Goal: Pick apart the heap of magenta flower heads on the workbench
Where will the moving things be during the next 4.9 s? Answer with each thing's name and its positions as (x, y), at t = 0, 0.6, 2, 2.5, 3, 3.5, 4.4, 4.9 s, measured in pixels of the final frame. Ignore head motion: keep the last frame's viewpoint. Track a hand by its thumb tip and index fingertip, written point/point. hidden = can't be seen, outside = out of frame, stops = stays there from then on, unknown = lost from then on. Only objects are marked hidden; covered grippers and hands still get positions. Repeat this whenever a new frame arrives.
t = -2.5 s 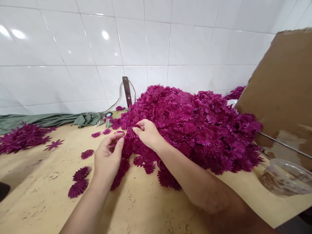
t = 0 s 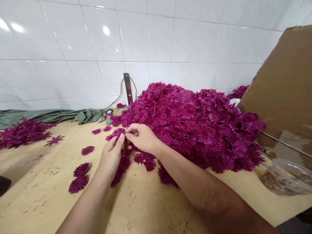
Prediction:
left hand: (130, 134)/(127, 140) (141, 143)/(138, 150) (130, 135)/(124, 144) (138, 138)/(133, 147) (142, 143)/(139, 146) (138, 140)/(130, 148) (137, 138)/(127, 150) (137, 138)/(129, 143)
right hand: (125, 136)/(125, 137) (161, 110)/(160, 112) (126, 137)/(128, 139) (139, 124)/(139, 128) (160, 111)/(156, 109) (135, 127)/(132, 129) (143, 123)/(145, 127) (143, 124)/(141, 121)

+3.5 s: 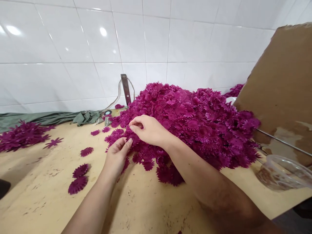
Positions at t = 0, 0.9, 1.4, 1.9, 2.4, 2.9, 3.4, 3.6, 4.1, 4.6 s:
left hand: (136, 140)/(128, 148) (135, 138)/(125, 150) (135, 138)/(127, 144) (118, 132)/(124, 144) (127, 135)/(125, 146) (133, 138)/(126, 145) (124, 135)/(125, 146) (125, 136)/(128, 140) (126, 137)/(125, 146) (126, 136)/(123, 140)
right hand: (133, 127)/(130, 129) (141, 123)/(143, 127) (141, 124)/(139, 121) (123, 145)/(127, 145) (126, 135)/(129, 141) (139, 124)/(139, 122) (123, 145)/(129, 147) (129, 140)/(132, 143) (123, 142)/(127, 147) (152, 117)/(153, 116)

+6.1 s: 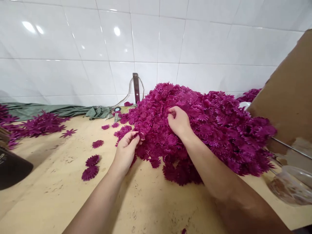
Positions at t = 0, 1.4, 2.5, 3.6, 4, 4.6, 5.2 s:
dark magenta layered flower head: (93, 161) (93, 161) (93, 161) (93, 161) (93, 161) (93, 161) (95, 145)
left hand: (143, 136)/(141, 138) (141, 132)/(136, 140) (131, 128)/(136, 137) (144, 135)/(137, 141) (144, 137)/(139, 133) unknown
right hand: (168, 116)/(164, 114) (139, 133)/(140, 135) (138, 137)/(139, 140) (143, 127)/(144, 131) (158, 122)/(153, 116) (100, 153)/(103, 152) (95, 147)/(92, 149)

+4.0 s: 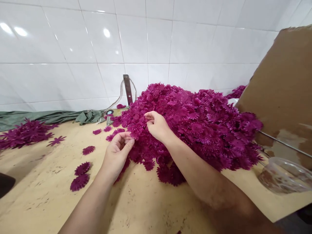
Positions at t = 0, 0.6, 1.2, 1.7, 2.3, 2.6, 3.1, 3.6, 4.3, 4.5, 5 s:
dark magenta layered flower head: (83, 168) (83, 168) (85, 152) (134, 130) (125, 135) (125, 136) (122, 139) (128, 138) (126, 135) (126, 134) (122, 137)
right hand: (151, 123)/(145, 118) (89, 160)/(93, 159) (85, 154)/(82, 156) (132, 129)/(133, 133) (124, 137)/(124, 139) (123, 139)/(123, 139) (127, 134)/(129, 139) (129, 132)/(133, 141) (126, 136)/(124, 139) (125, 137)/(123, 138) (123, 138)/(128, 146)

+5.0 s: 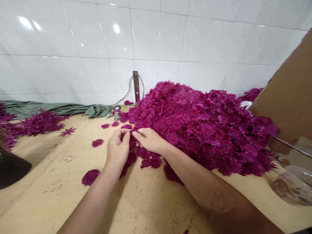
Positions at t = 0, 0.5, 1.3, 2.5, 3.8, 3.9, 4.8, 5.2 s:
dark magenta layered flower head: (132, 132) (134, 131) (136, 131) (133, 134) (131, 132) (130, 132) (125, 134) (121, 148)
left hand: (131, 132)/(131, 133) (140, 134)/(136, 138) (138, 134)/(132, 140) (137, 135)/(136, 136) (123, 133)/(120, 125) (125, 131)/(125, 125) (123, 129)/(123, 132) (112, 130)/(114, 135)
right hand: (132, 133)/(137, 141) (134, 129)/(142, 138) (137, 134)/(135, 137) (132, 128)/(137, 137) (134, 129)/(136, 133) (135, 128)/(137, 134) (126, 136)/(131, 143) (121, 141)/(128, 147)

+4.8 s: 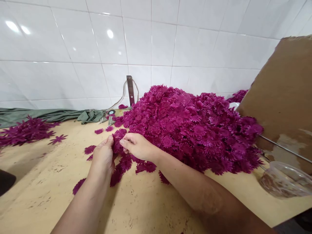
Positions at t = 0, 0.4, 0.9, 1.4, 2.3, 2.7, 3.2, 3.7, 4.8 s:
dark magenta layered flower head: (118, 140) (114, 155) (125, 135) (123, 137) (132, 135) hidden hidden hidden hidden
left hand: (116, 135)/(116, 138) (105, 136)/(107, 141) (127, 136)/(123, 133) (131, 138)/(126, 137) (136, 137)/(133, 143) (141, 136)/(134, 142) (138, 136)/(131, 145) (135, 136)/(131, 144) (131, 133)/(132, 145)
right hand: (120, 142)/(125, 148) (114, 148)/(121, 153) (129, 132)/(132, 140) (127, 133)/(132, 144) (132, 136)/(129, 137) (136, 126)/(136, 130) (150, 125)/(142, 119) (131, 135)/(132, 139) (130, 140)/(130, 143)

